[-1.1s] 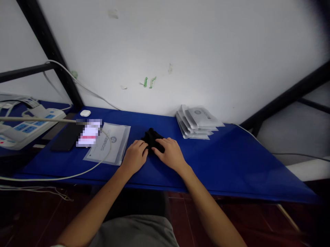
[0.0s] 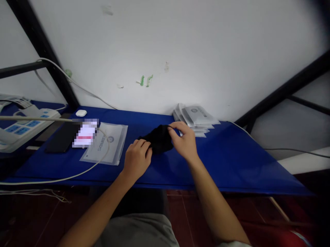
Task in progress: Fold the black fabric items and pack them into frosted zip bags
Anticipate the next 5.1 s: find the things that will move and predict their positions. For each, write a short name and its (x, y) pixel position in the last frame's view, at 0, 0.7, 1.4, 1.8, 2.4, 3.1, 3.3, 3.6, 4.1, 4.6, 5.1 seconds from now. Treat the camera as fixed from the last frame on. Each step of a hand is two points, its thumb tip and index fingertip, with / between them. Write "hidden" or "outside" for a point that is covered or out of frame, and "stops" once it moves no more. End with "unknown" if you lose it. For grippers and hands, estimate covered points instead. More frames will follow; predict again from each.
black fabric garment: (157, 139) (152, 142) (157, 146) (152, 145) (151, 146) (151, 147) (151, 147) (150, 146) (151, 147) (152, 140) (155, 141)
left hand: (149, 147)/(152, 145) (153, 150)/(155, 140) (142, 129)/(143, 121) (145, 149)/(147, 145) (142, 154)/(146, 155) (134, 152)/(134, 147) (146, 160)/(148, 150) (138, 156)/(142, 156) (136, 140)/(139, 136) (138, 131)/(139, 131) (145, 140)/(141, 138)
right hand: (170, 128)/(167, 130) (167, 142)/(167, 147) (180, 140)/(176, 139) (159, 156)/(161, 150) (163, 160)/(160, 155) (169, 156)/(165, 156) (164, 163)/(162, 153) (165, 157)/(163, 158) (167, 141)/(165, 134) (172, 132)/(170, 132) (179, 145)/(178, 144)

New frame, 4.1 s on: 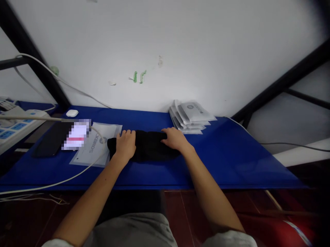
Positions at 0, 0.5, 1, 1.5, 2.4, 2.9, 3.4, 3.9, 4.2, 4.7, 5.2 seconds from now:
black fabric garment: (146, 146) (147, 139) (149, 140) (148, 144) (150, 143) (148, 138) (148, 143) (150, 146) (149, 147) (153, 154) (149, 152)
left hand: (131, 139)/(134, 135) (132, 130)/(133, 130) (138, 140)/(134, 138) (135, 154)/(137, 146) (130, 137)/(134, 132) (138, 151)/(140, 139) (127, 138)/(132, 137) (139, 145)/(142, 138) (129, 140)/(129, 139) (145, 135)/(147, 130) (141, 142)/(135, 131)
right hand: (163, 139)/(161, 132) (168, 130)/(165, 130) (174, 143)/(173, 143) (165, 153)/(165, 149) (174, 134)/(171, 134) (167, 144)/(165, 135) (168, 144)/(163, 147) (159, 150)/(160, 148) (158, 157)/(156, 154) (165, 149)/(164, 148) (154, 144)/(155, 132)

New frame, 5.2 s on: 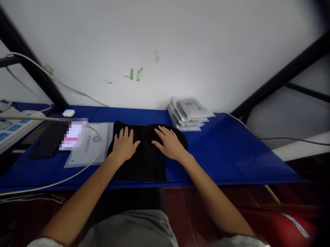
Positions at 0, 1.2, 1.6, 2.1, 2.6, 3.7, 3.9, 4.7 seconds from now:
left hand: (139, 140)/(133, 130) (139, 148)/(137, 138) (139, 148)/(137, 139) unknown
right hand: (152, 143)/(153, 130) (150, 148)/(149, 139) (150, 148)/(150, 139) (150, 147)/(150, 138) (150, 146)/(149, 138) (149, 145)/(149, 138) (150, 144)/(149, 136) (150, 141)/(149, 133)

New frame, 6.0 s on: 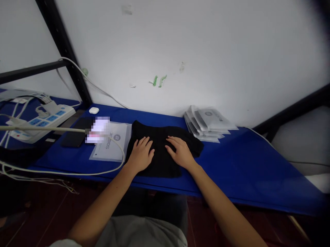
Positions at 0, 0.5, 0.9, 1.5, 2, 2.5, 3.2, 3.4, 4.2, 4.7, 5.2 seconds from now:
black fabric garment: (160, 148) (159, 148) (160, 146) (160, 144) (160, 145) (165, 145) (163, 145) (163, 145) (165, 152) (168, 147) (163, 146)
left hand: (153, 149)/(153, 141) (152, 178)/(153, 165) (142, 167)/(152, 161) (134, 163)/(142, 156) (135, 165)/(144, 160) (144, 151)/(153, 146) (156, 160)/(154, 147) (157, 160)/(157, 148) (142, 162)/(147, 163) (159, 144)/(163, 138) (155, 151)/(153, 142)
right hand: (167, 146)/(165, 140) (164, 181)/(163, 168) (173, 172)/(161, 164) (179, 170)/(166, 161) (179, 171)/(171, 167) (184, 156)/(179, 147) (171, 163)/(167, 152) (175, 160)/(167, 151) (183, 168)/(175, 164) (182, 146)/(180, 139) (188, 147)/(184, 141)

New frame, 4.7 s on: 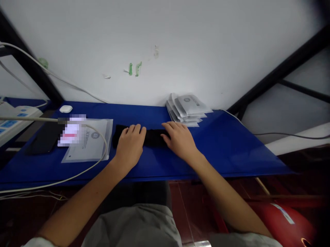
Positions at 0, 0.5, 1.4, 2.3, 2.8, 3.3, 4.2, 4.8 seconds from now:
black fabric garment: (151, 137) (147, 137) (144, 137) (140, 138) (141, 137) (142, 137) (151, 137) (152, 137)
frosted zip bag: (89, 140) (89, 140) (89, 140) (82, 137) (83, 135) stops
left hand: (139, 135)/(143, 129) (138, 143)/(136, 134) (126, 142)/(127, 132) (116, 147)/(109, 139) (115, 139)/(104, 140) (116, 139)/(113, 134) (144, 137)/(142, 129) (148, 141)/(150, 136)
right hand: (163, 135)/(160, 127) (169, 134)/(165, 129) (153, 141)/(156, 132) stops

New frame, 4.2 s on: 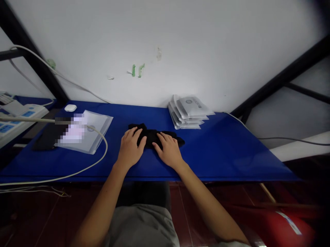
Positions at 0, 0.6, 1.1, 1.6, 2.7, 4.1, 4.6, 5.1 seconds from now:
black fabric garment: (152, 138) (153, 137) (144, 138) (143, 137) (160, 137) (152, 137) (151, 137) (155, 138)
left hand: (145, 137)/(143, 129) (149, 141)/(151, 136) (129, 138)/(122, 131) (127, 138)/(123, 135) (154, 139)/(157, 131) (139, 144)/(137, 136) stops
right hand: (154, 142)/(156, 134) (154, 142)/(155, 134) (156, 138)/(154, 132) (157, 141)/(154, 135) (176, 132)/(171, 125) (151, 139)/(151, 130) (152, 138)/(151, 130) (140, 140)/(136, 138)

